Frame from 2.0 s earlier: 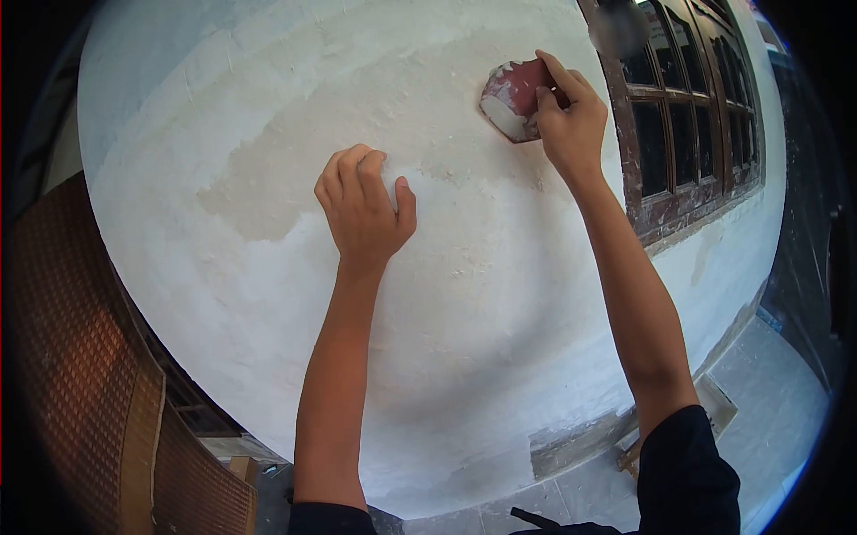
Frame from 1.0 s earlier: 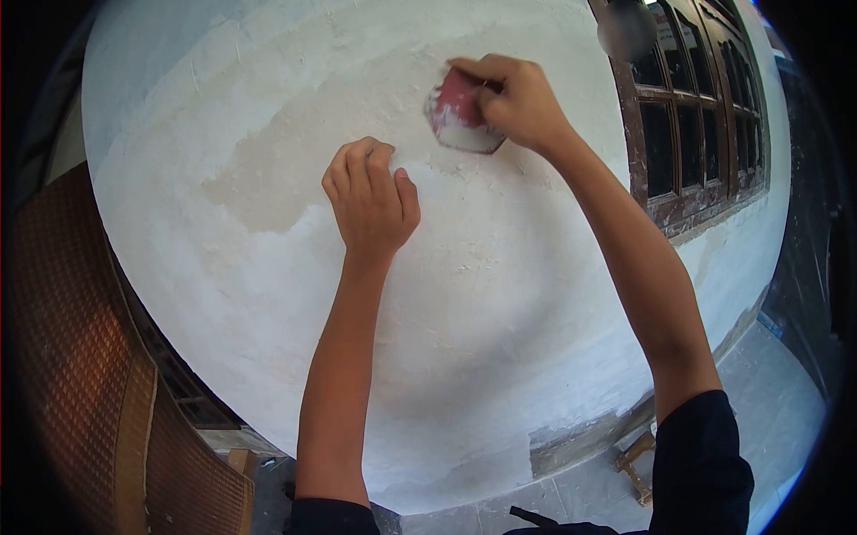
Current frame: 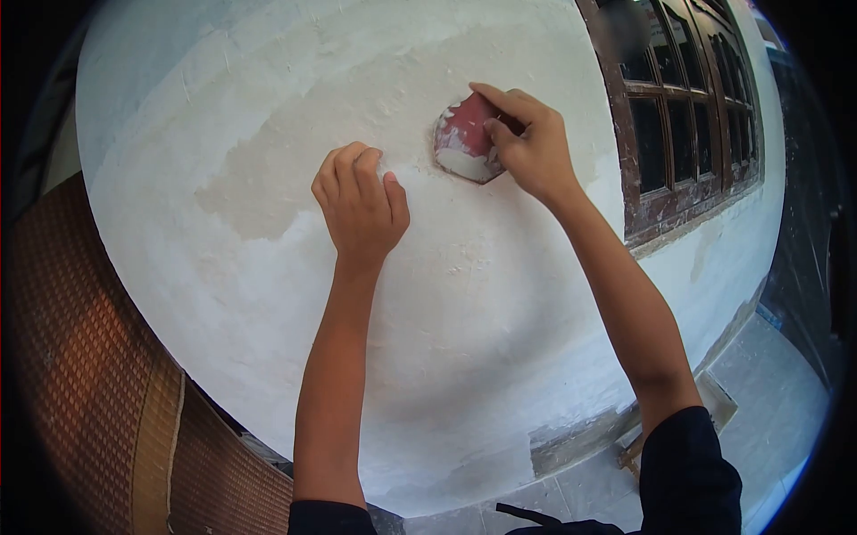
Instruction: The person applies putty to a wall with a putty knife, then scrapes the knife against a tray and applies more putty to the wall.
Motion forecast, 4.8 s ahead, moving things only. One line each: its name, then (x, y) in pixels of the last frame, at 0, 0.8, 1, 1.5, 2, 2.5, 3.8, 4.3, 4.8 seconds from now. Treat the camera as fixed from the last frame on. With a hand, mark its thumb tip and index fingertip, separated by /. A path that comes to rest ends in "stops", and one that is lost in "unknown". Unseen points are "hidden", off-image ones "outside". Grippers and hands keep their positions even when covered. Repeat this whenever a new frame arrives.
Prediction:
red putty knife: (467, 138) (482, 161) (482, 145) (479, 146) (479, 157) (473, 145) (479, 142) (471, 153) (472, 157)
right hand: (499, 121)/(483, 84) (509, 147)/(494, 114) (512, 135)/(500, 99) (508, 136)/(494, 100) (501, 145)/(485, 112) (502, 135)/(487, 100) (502, 128)/(487, 98) (502, 132)/(489, 100) (508, 133)/(497, 100)

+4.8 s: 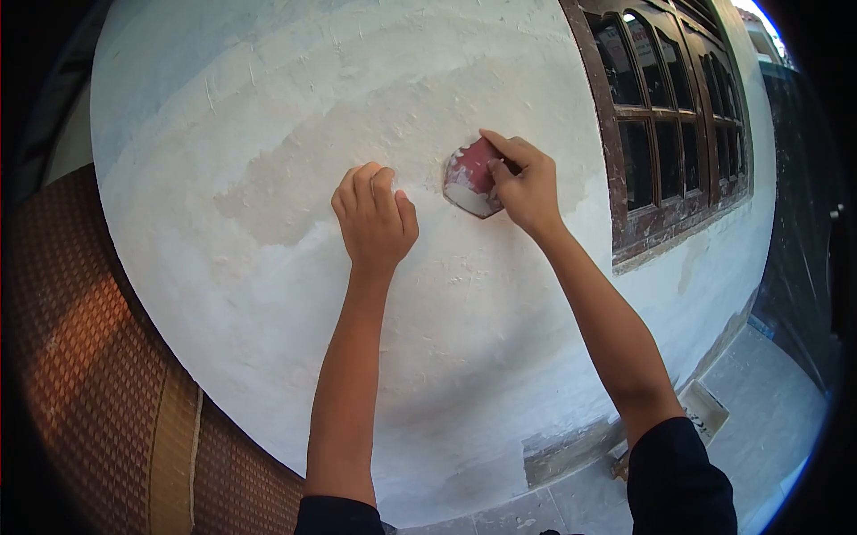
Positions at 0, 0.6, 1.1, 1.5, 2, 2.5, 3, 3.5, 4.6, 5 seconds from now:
red putty knife: (474, 178) (490, 178) (480, 165) (498, 162) (481, 180) (500, 217) (599, 272) (680, 304) (666, 407) (665, 424)
right hand: (506, 157)/(497, 128) (514, 167)/(508, 137) (508, 154)/(493, 123) (521, 155)/(514, 124) (506, 171)/(496, 140) (520, 206)/(504, 178) (614, 262)/(608, 243) (691, 298)/(687, 283) (674, 401)/(673, 392) (672, 418)/(670, 412)

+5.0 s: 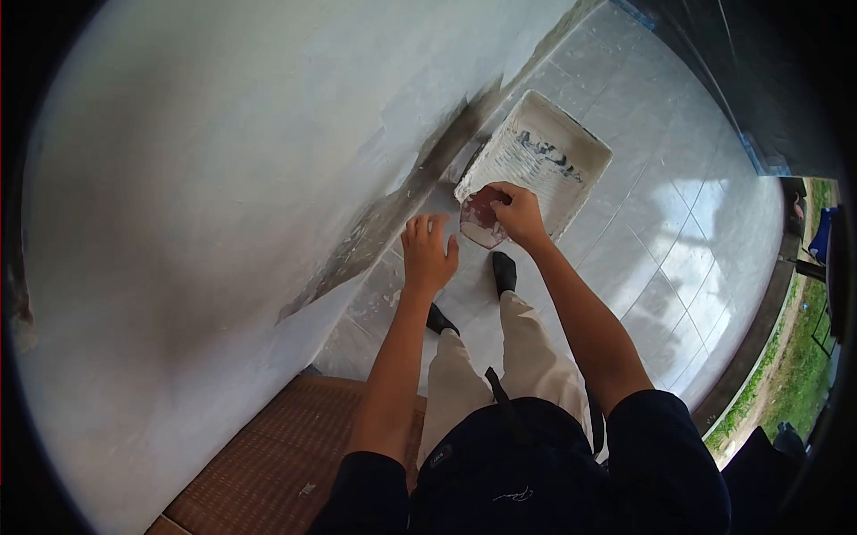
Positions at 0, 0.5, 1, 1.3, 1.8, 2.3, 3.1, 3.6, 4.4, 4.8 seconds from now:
red putty knife: (483, 217) (508, 225) (520, 212) (537, 191) (561, 136) (564, 133) (562, 133) (562, 129) (559, 149) (551, 171)
left hand: (451, 238)/(444, 216) (492, 240)/(488, 234) (477, 240)/(477, 244) (473, 233)/(472, 233) (471, 235)/(465, 230) (473, 233)/(464, 230) (504, 207)/(482, 219) (505, 209)/(483, 218) (505, 210)/(481, 217) (492, 222)/(474, 227)
right hand: (495, 205)/(489, 189) (517, 213)/(512, 202) (528, 203)/(524, 192) (545, 182)/(542, 172) (569, 132)/(569, 122) (573, 132)/(570, 122) (568, 129)/(565, 121) (570, 127)/(567, 117) (569, 141)/(567, 130) (559, 163)/(559, 153)

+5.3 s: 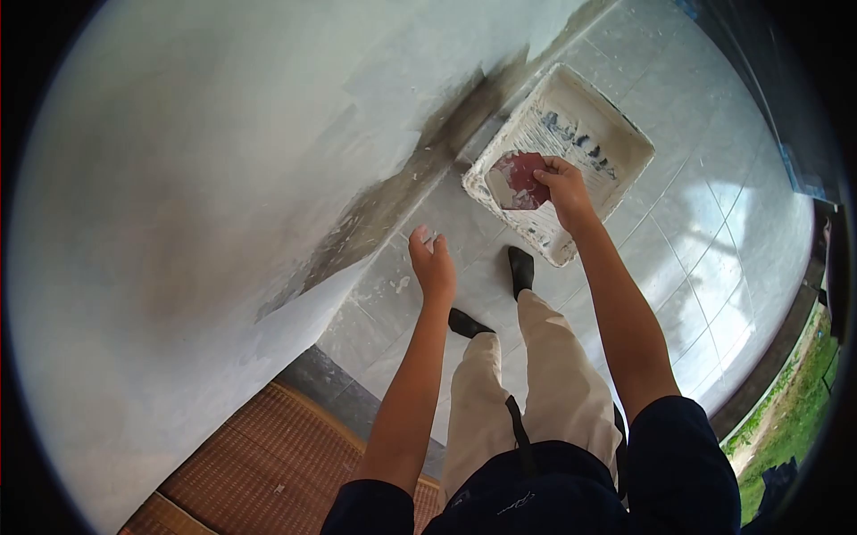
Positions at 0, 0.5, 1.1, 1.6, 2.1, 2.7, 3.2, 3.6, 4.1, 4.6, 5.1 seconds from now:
red putty knife: (518, 181) (375, 220) (63, 401) hidden hidden hidden hidden hidden hidden hidden hidden
left hand: (439, 237)/(423, 225) (312, 294)/(304, 279) (120, 429)/(86, 432) unknown
right hand: (534, 172)/(528, 163) (400, 208)/(389, 192) (59, 411)/(42, 378) unknown

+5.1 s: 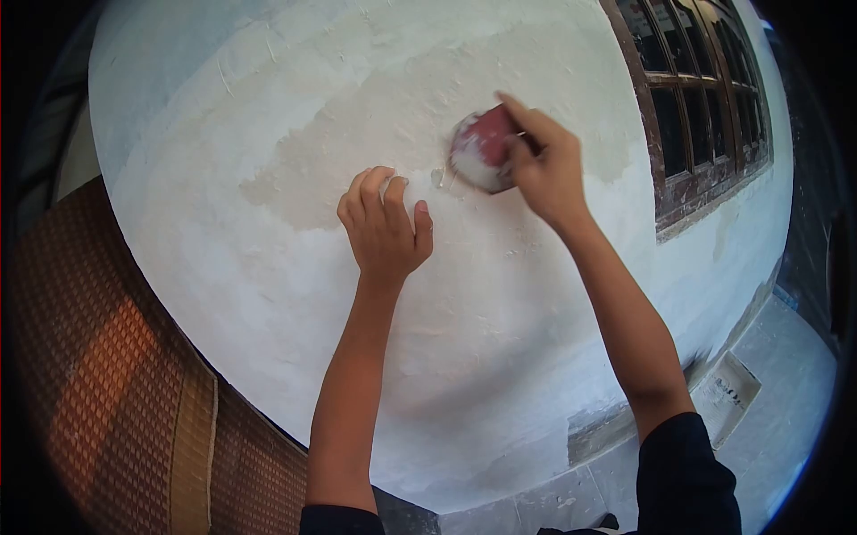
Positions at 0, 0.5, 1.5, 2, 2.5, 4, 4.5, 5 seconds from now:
red putty knife: (485, 150) (496, 105) (494, 165) (459, 170) (538, 159) (477, 167) (528, 159) (553, 161)
right hand: (519, 145)/(501, 101) (515, 109)/(501, 68) (528, 163)/(521, 120) (512, 156)/(510, 112) (558, 166)/(569, 127) (534, 154)/(535, 114) (558, 165)/(568, 129) (562, 168)/(574, 133)

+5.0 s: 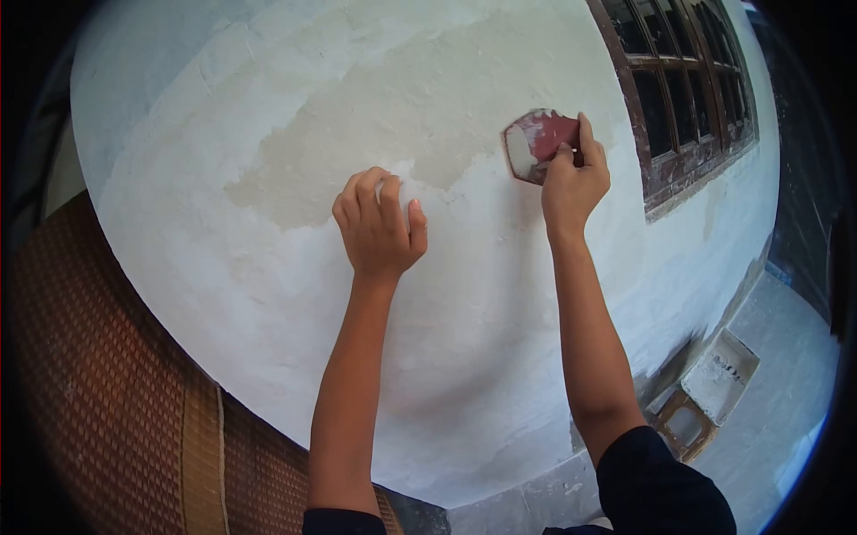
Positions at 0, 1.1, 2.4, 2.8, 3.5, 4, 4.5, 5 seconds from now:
red putty knife: (538, 146) (546, 134) (686, 251) (738, 297) (758, 343) (756, 351) (749, 350) (737, 347)
left hand: (413, 200)/(395, 174) (413, 204)/(400, 179) (651, 286)/(638, 302) (700, 316)/(698, 316) (721, 352)/(721, 351) (714, 368)/(714, 360) (712, 383)/(710, 373) (707, 391)/(701, 374)
right hand: (547, 152)/(557, 117) (546, 139)/(557, 104) (701, 246)/(699, 229) (750, 294)/(749, 282) (766, 342)/(767, 334) (763, 351)/(763, 345) (754, 349)/(753, 344) (741, 348)/(740, 343)

